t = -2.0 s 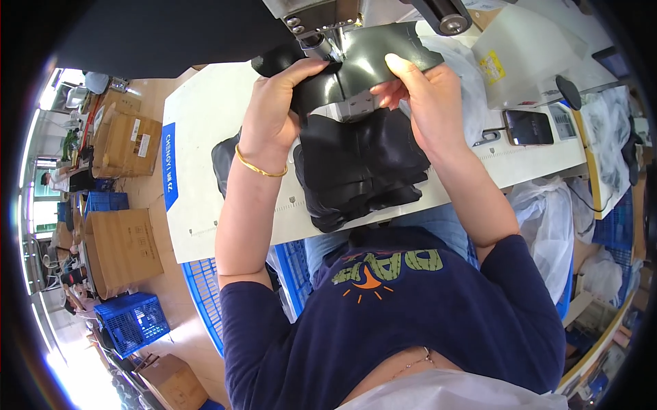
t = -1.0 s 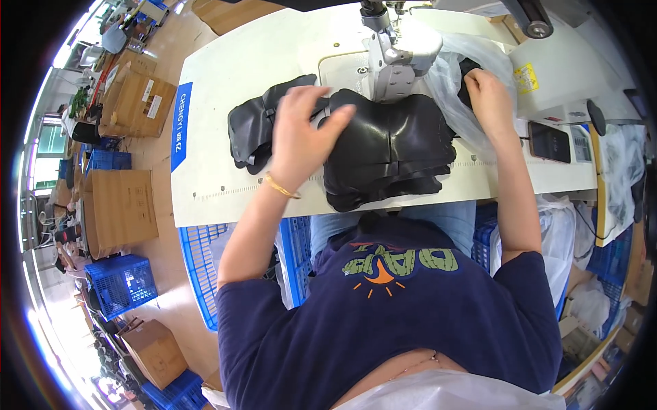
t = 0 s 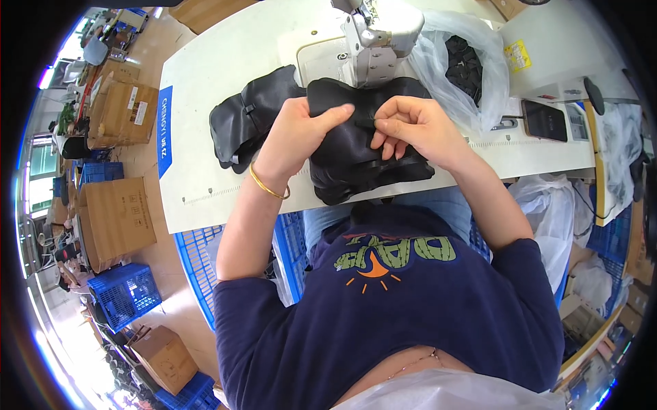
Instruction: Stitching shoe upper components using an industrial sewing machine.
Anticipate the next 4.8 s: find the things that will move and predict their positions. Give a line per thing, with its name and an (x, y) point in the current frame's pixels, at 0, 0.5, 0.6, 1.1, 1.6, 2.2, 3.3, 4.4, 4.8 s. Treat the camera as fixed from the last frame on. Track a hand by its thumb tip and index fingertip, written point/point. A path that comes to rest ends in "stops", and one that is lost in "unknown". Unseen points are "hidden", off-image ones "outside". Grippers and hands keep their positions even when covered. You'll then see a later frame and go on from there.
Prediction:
black leather shoe upper piece: (370, 119) (367, 113) (373, 113) (388, 113) (390, 112) (380, 88) (377, 19) (376, 83) (375, 92)
small black strap tab: (368, 123) (367, 120) (365, 115) (383, 124) (384, 117) (373, 95) (360, 22) (373, 94) (374, 100)
left hand: (347, 103)/(350, 111) (356, 115)/(352, 113) (354, 114)/(351, 101) (371, 132)/(362, 99) (361, 110)/(361, 97) (362, 95)/(355, 77) (346, 17)/(348, 12) (347, 99)/(351, 73) (368, 107)/(362, 79)
right hand: (382, 120)/(379, 127) (387, 146)/(396, 158) (386, 174)/(390, 176) (395, 127)/(398, 102) (398, 124)/(399, 100) (434, 81)/(430, 74) (431, 13)/(415, 22) (401, 88)/(398, 83) (392, 106)/(389, 98)

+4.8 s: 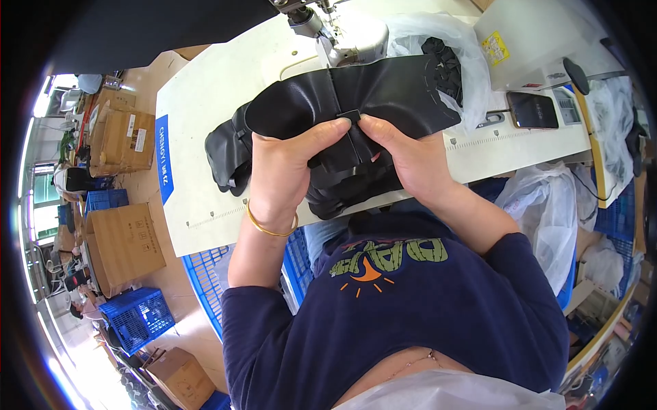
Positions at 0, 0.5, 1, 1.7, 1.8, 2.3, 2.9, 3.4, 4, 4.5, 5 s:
black leather shoe upper piece: (345, 111) (346, 112) (341, 109) (333, 47) (334, 47) (336, 46) (335, 40) (326, 51) (240, 136) stops
black leather shoe upper piece: (355, 182) (355, 182) (355, 182) (355, 182) (355, 182) (355, 182) (355, 182) (355, 182) (355, 182) (350, 135) (348, 145)
small black strap tab: (349, 117) (354, 119) (347, 115) (331, 43) (332, 44) (333, 43) (328, 42) (324, 46) (243, 132) stops
left hand: (343, 125)/(335, 98) (341, 123)/(335, 97) (336, 118)/(327, 91) (317, 42)/(316, 35) (318, 41)/(316, 33) (319, 42)/(315, 34) (312, 43)/(312, 31) (264, 52)/(274, 42) (316, 122)/(292, 104) (323, 109)/(316, 101) (306, 113)/(300, 109)
right hand: (367, 121)/(364, 112) (369, 117)/(368, 101) (385, 106)/(375, 96) (400, 30)/(384, 24) (400, 29)/(384, 23) (401, 31)/(386, 26) (400, 29)/(385, 28) (404, 29)/(388, 16) (431, 65)/(435, 62) (444, 52)/(443, 46) (366, 146)/(366, 150)

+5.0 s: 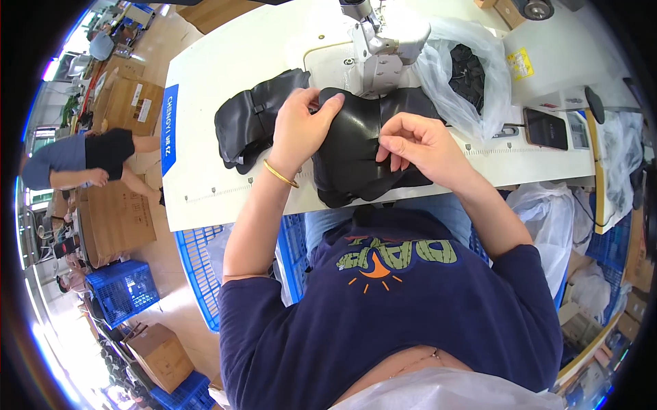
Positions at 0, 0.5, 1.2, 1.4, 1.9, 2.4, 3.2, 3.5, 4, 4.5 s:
black leather shoe upper piece: (378, 133) (378, 132) (380, 117) (390, 125) (398, 132) (400, 127) (399, 126) (402, 116) (393, 68) (404, 72)
small black strap tab: (377, 139) (375, 131) (377, 121) (377, 136) (391, 141) (390, 135) (390, 132) (386, 122) (379, 79) (380, 82)
left hand: (327, 98)/(321, 93) (345, 109)/(347, 112) (367, 126)/(364, 119) (367, 132)/(364, 114) (379, 137)/(371, 125) (379, 135)/(375, 119) (378, 133)/(373, 117) (373, 116)/(369, 100) (370, 76)/(363, 59) (364, 69)/(362, 55)
right hand: (387, 138)/(385, 143) (389, 126)/(386, 135) (388, 142)/(395, 156) (390, 170)/(390, 175) (399, 143)/(403, 122) (401, 142)/(403, 124) (400, 139)/(402, 124) (428, 114)/(426, 100) (422, 69)/(421, 65) (403, 88)/(404, 75)

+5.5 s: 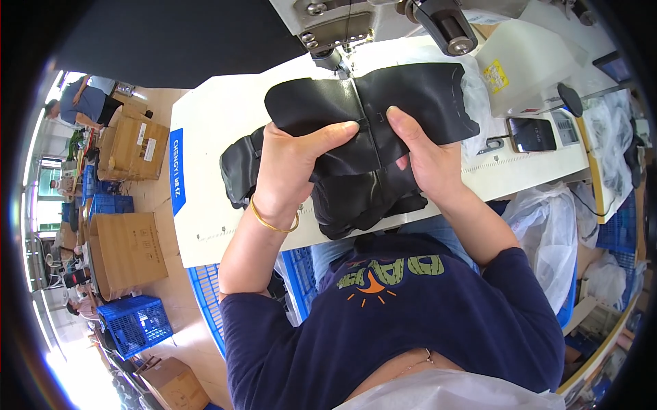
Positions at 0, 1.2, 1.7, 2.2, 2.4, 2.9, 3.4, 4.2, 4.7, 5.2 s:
black leather shoe upper piece: (366, 122) (368, 128) (363, 107) (359, 81) (359, 81) (359, 80) (357, 77) (362, 129) (362, 141) (357, 141)
small black strap tab: (362, 125) (365, 133) (353, 106) (349, 76) (348, 76) (348, 76) (346, 75) (350, 137) (367, 144) (364, 145)
left hand: (351, 128)/(346, 110) (354, 139)/(350, 120) (344, 111)/(339, 94) (338, 77)/(338, 69) (338, 77)/(336, 68) (337, 77)/(337, 68) (331, 75)/(334, 68) (340, 142)/(345, 121) (353, 146)/(351, 128) (355, 149)/(350, 132)
right hand: (395, 112)/(393, 103) (376, 138)/(379, 123) (405, 82)/(399, 90) (400, 59)/(391, 62) (400, 59)/(391, 61) (398, 60)/(390, 65) (391, 59)/(390, 61) (388, 129)/(385, 116) (377, 151)/(374, 135) (375, 155)/(371, 142)

